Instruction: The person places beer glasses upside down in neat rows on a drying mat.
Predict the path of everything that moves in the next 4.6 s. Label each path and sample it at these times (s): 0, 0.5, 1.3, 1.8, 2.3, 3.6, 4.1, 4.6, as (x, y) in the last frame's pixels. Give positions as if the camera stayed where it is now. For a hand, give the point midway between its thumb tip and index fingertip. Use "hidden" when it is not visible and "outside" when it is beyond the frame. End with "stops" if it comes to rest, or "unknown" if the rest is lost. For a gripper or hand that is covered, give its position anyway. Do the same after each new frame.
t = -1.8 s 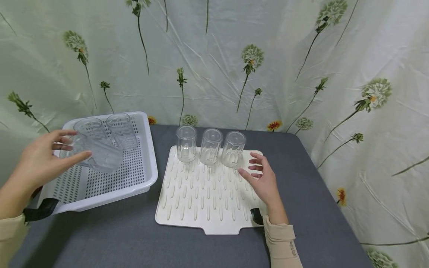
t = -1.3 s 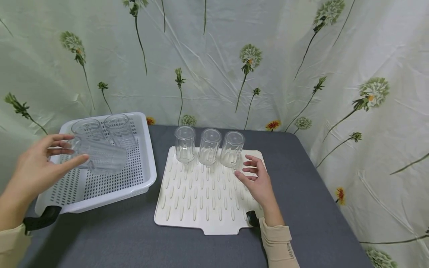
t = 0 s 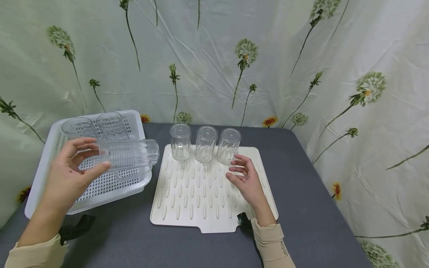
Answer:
clear glass beer mug: (126, 154) (141, 158) (164, 161) (174, 166) (183, 174) (195, 182) stops
left hand: (100, 154) (116, 158) (138, 161) (147, 168) (158, 175) (171, 183) (171, 181) (171, 179)
right hand: (229, 165) (226, 166) (220, 167) (216, 169) (211, 172) (208, 176) stops

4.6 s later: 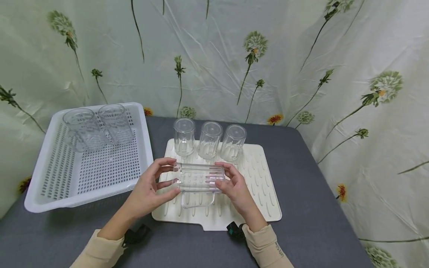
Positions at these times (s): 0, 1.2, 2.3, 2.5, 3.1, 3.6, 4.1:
clear glass beer mug: (199, 177) (192, 176) (190, 176) (191, 176) (185, 176) (183, 173) (181, 172)
left hand: (175, 176) (146, 163) (124, 146) (120, 141) (108, 128) (105, 121) (103, 117)
right hand: (212, 173) (207, 169) (193, 169) (190, 168) (179, 166) (174, 163) (171, 161)

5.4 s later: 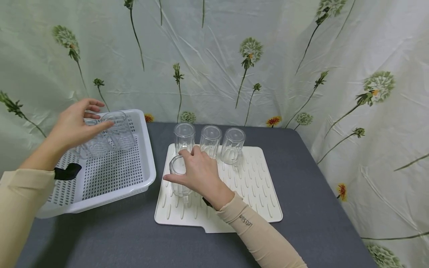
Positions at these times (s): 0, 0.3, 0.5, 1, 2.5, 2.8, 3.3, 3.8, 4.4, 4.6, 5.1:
right hand: (171, 167) (170, 167) (169, 167) (171, 164) (194, 164) (201, 164) (209, 165) (214, 166) (217, 169) (217, 171) (219, 173)

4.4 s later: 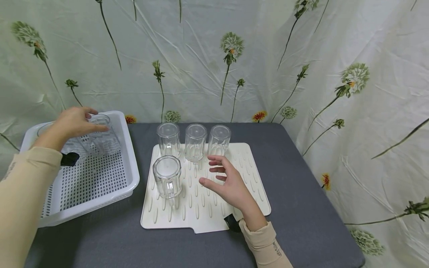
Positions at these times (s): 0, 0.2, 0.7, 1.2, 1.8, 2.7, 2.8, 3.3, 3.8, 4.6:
clear glass beer mug: (104, 135) (104, 136) (104, 138) (104, 139) (100, 138) (95, 134) (95, 134) (95, 132) (98, 131) (105, 130)
left hand: (96, 121) (97, 121) (97, 125) (95, 129) (88, 127) (75, 126) (74, 126) (72, 125) (75, 125) (80, 125)

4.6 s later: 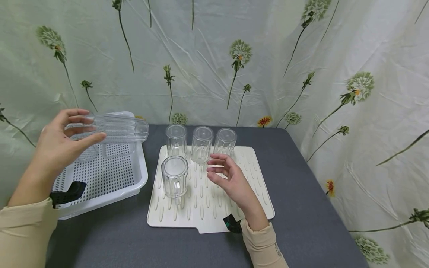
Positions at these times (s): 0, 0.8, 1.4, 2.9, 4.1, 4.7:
clear glass beer mug: (118, 129) (125, 128) (131, 127) (167, 143) (192, 161) (192, 159)
left hand: (96, 124) (99, 121) (105, 121) (137, 141) (162, 159) (165, 156)
right hand: (207, 166) (208, 165) (207, 163) (207, 157) (208, 154) (209, 153)

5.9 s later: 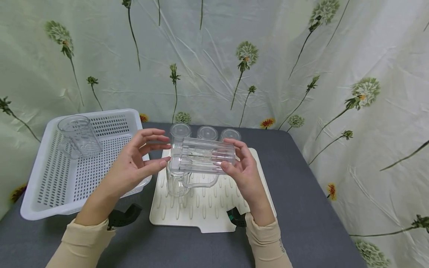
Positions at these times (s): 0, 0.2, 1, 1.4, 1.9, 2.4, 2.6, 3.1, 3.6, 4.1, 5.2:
clear glass beer mug: (203, 156) (205, 155) (213, 154) (217, 154) (220, 154) (221, 156) (221, 157) (220, 160) (217, 165) (217, 166) (219, 171)
left hand: (163, 149) (160, 147) (147, 141) (138, 137) (130, 133) (124, 131) (123, 131) (118, 128) (112, 126) (108, 126) (101, 120)
right hand: (220, 151) (222, 151) (229, 151) (233, 151) (237, 152) (238, 154) (238, 155) (236, 158) (230, 162) (228, 162) (220, 165)

